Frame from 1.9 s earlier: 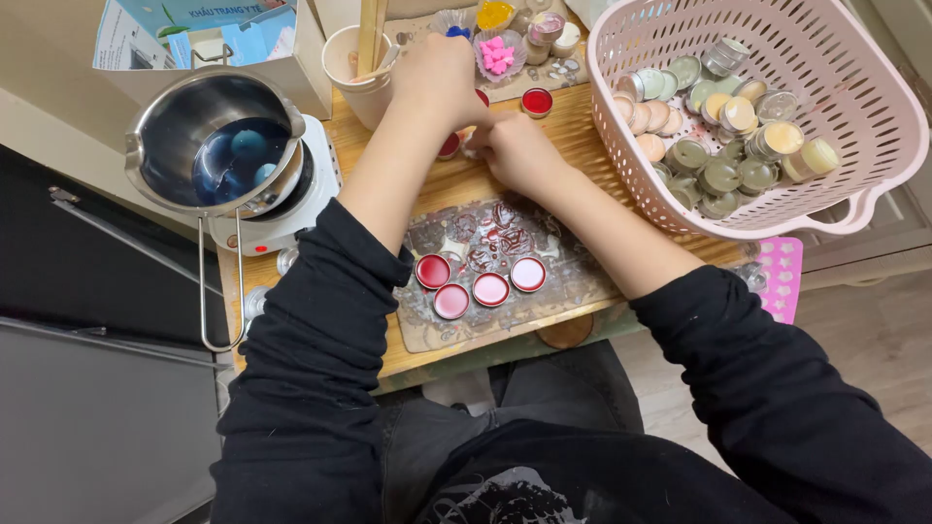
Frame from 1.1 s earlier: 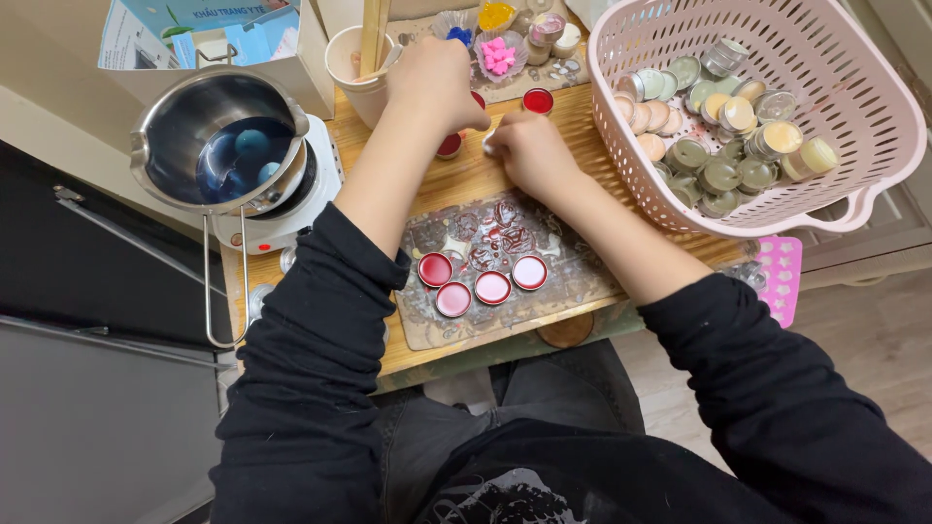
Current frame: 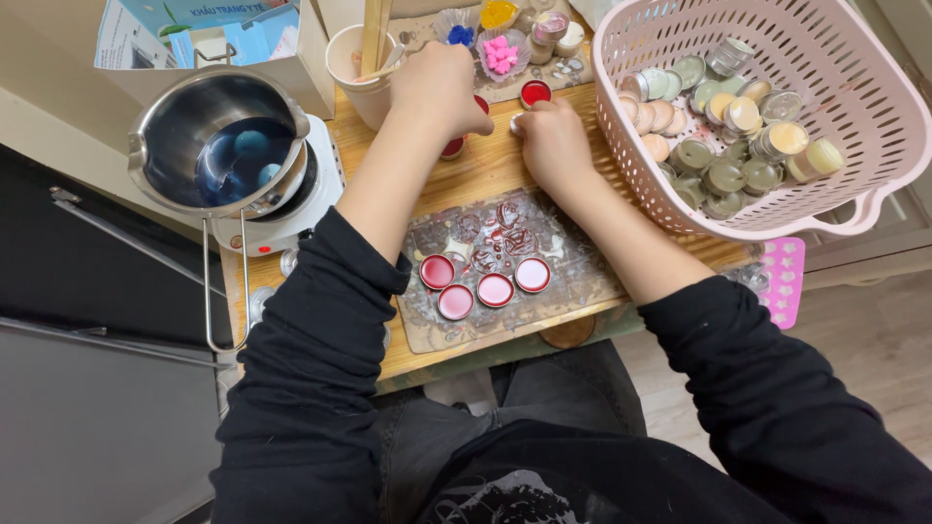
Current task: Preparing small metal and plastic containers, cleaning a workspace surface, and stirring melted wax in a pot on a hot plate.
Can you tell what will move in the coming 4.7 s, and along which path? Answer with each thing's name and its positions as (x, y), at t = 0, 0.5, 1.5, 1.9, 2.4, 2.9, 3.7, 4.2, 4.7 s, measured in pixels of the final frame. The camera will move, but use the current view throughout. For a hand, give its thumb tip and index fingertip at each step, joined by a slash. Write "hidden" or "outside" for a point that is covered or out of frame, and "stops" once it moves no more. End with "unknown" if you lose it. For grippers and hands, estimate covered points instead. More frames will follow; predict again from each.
crumpled white tissue: (515, 127) (502, 139) (526, 129) (516, 145) (521, 144) (520, 176) (559, 227) stops
small tin of red wax: (479, 106) (478, 107) (513, 110) (519, 110) (520, 112) (519, 109) (500, 111) stops
left hand: (480, 130)/(453, 90) (481, 132)/(454, 94) (512, 135)/(487, 91) (512, 135)/(490, 101) (504, 142)/(489, 104) (511, 133)/(488, 93) (494, 130)/(477, 106) (500, 125)/(483, 100) (500, 125)/(485, 99)
right hand: (522, 130)/(517, 128) (510, 145)/(503, 141) (533, 130)/(520, 118) (527, 139)/(511, 121) (529, 143)/(515, 128) (532, 178)/(519, 165) (574, 233)/(566, 223) stops

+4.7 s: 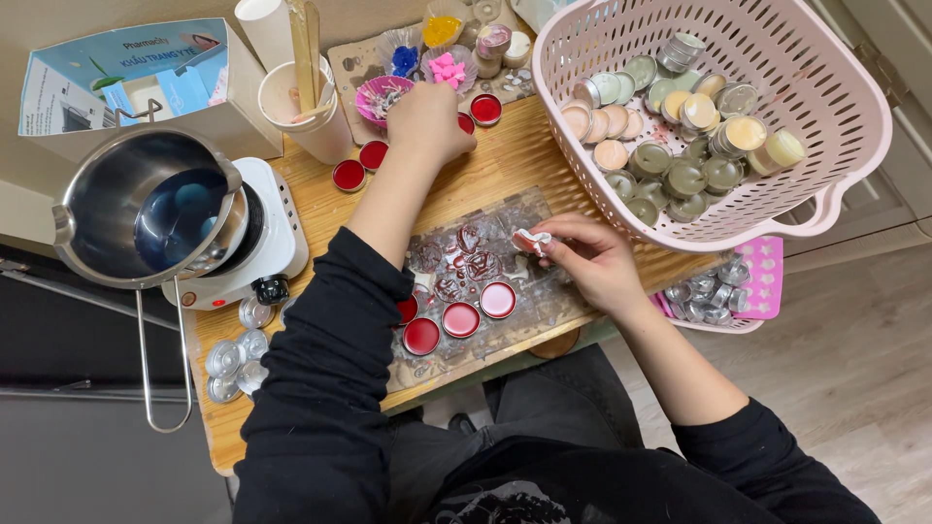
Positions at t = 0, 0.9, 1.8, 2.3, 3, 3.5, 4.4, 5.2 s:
crumpled white tissue: (533, 242) (534, 238) (529, 234) (460, 190) (416, 167) (417, 156) (504, 200) (503, 200)
small tin of red wax: hidden (403, 167) (402, 158) (414, 149) (400, 144) (398, 144) (426, 144) (430, 137)
left hand: (463, 141)/(444, 115) (392, 190)/(395, 149) (398, 177)/(393, 148) (410, 174)/(399, 138) (397, 168)/(384, 134) (399, 168)/(381, 133) (423, 163)/(410, 137) (421, 151)/(413, 133)
right hand: (546, 247)/(537, 237) (548, 243)/(538, 231) (542, 240)/(532, 228) (464, 194)/(462, 189) (425, 180)/(415, 178) (425, 163)/(417, 164) (520, 210)/(514, 197) (518, 211)/(513, 198)

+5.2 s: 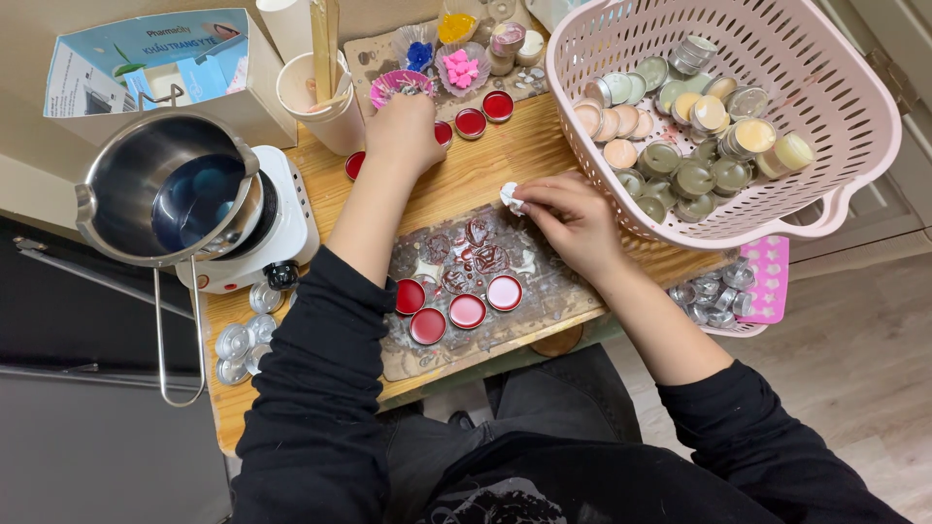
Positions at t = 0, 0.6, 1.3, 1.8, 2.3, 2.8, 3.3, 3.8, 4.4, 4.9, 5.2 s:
small tin of red wax: (408, 297) (408, 297) (408, 297) (408, 297) (408, 297) (408, 294) (409, 293) (409, 294) (406, 291) (388, 260) (399, 240)
left hand: (430, 148)/(423, 130) (381, 186)/(385, 184) (361, 201)/(358, 200) (359, 202)/(356, 199) (379, 300)/(403, 264) (392, 300)/(409, 273) (394, 311)/(407, 275) (401, 317)/(411, 276) (404, 317)/(403, 279) (385, 284)/(382, 251) (395, 268)/(392, 231)

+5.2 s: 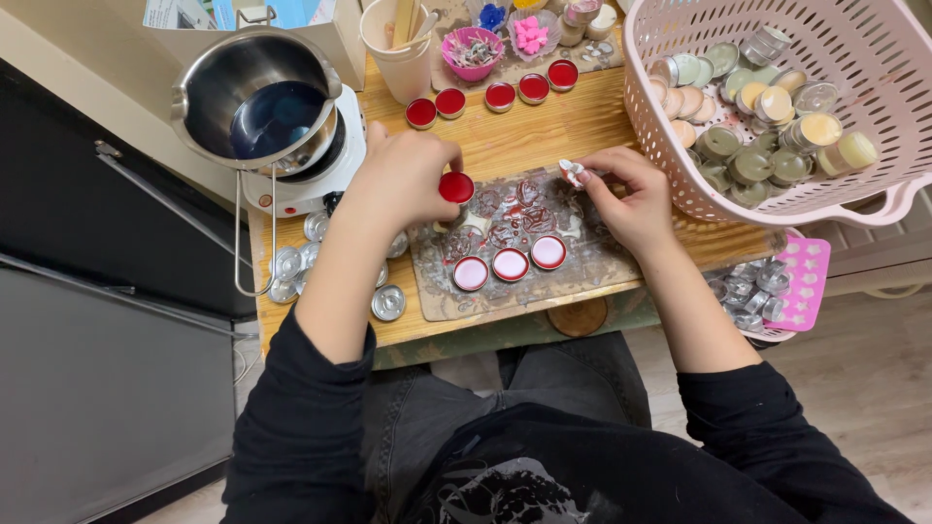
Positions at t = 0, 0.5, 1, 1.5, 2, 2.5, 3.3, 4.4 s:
crumpled white tissue: (571, 173) (570, 174) (565, 179) (562, 181) (563, 179) (568, 184) (560, 184) (557, 190)
small tin of red wax: (456, 188) (522, 133) (580, 103) (591, 89) stops
left hand: (448, 215)/(450, 179) (515, 149)/(512, 124) (573, 123)/(568, 92) (583, 106)/(573, 81) (585, 107)/(574, 74) (576, 149)/(563, 95) (473, 303)/(458, 267) (467, 304)/(460, 270)
right hand: (584, 176)/(580, 165) (582, 180)/(577, 168) (579, 187)/(576, 173) (576, 187)/(573, 173) (578, 185)/(574, 171) (582, 187)/(578, 175) (572, 188)/(570, 176) (569, 194)/(567, 182)

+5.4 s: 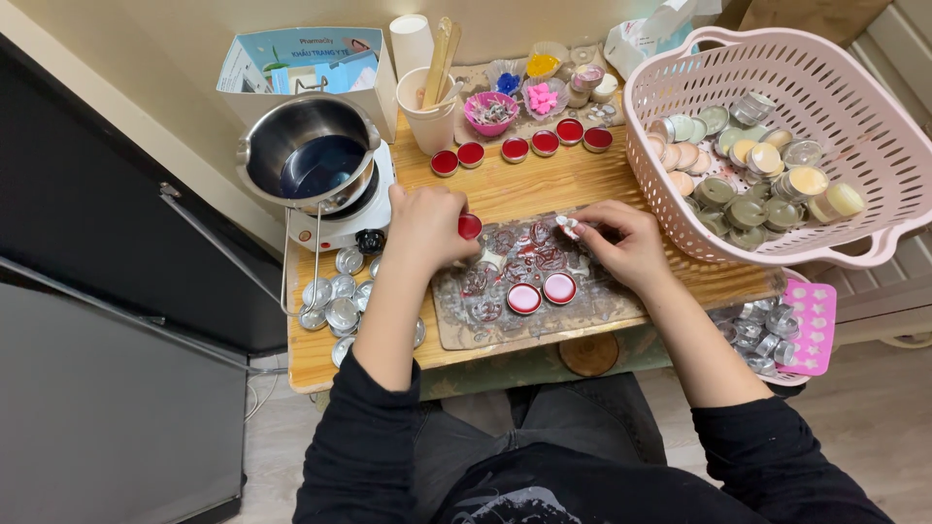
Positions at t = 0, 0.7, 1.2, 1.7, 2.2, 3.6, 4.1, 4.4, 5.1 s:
small tin of red wax: (467, 227) (459, 186) (456, 182) stops
small tin of red wax: (523, 298) (523, 298) (523, 298) (523, 298) (522, 296) (520, 292) (507, 237) (499, 212) (490, 183)
left hand: (470, 246)/(459, 220) (454, 203)/(443, 189) (447, 195)/(444, 170) (535, 310)/(522, 255) (532, 313)/(509, 291) (523, 315)/(512, 283) (514, 258)/(501, 226) (505, 230)/(490, 204) (494, 197)/(476, 178)

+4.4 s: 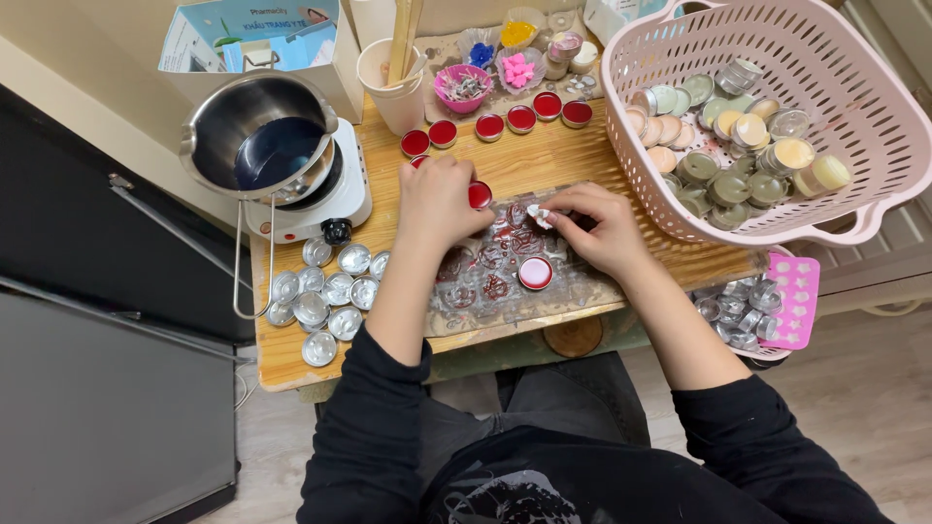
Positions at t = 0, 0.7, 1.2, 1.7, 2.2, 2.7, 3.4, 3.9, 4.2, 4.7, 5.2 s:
crumpled white tissue: (539, 215) (536, 214) (535, 214) (536, 215) (536, 214) (502, 185) (461, 174) (477, 175) (453, 174) (469, 170) (498, 170)
small tin of red wax: (476, 195) (467, 164) (465, 152) (464, 149) stops
left hand: (483, 215)/(466, 188) (472, 179)/(451, 159) (465, 163)/(449, 143) (471, 161)/(447, 133) (474, 157)/(442, 124) (483, 305)/(461, 269) (455, 334)/(436, 297) (446, 335)/(427, 301) (446, 337)/(428, 304) (447, 339)/(430, 306) (473, 334)/(457, 302)
right hand: (550, 217)/(546, 207) (549, 216)/(545, 205) (548, 217)/(545, 206) (547, 218)/(544, 207) (548, 217)/(545, 206) (507, 190)/(508, 180) (474, 184)/(462, 178) (489, 183)/(479, 178) (460, 181)/(455, 178) (475, 177)/(473, 174) (510, 173)/(507, 165)

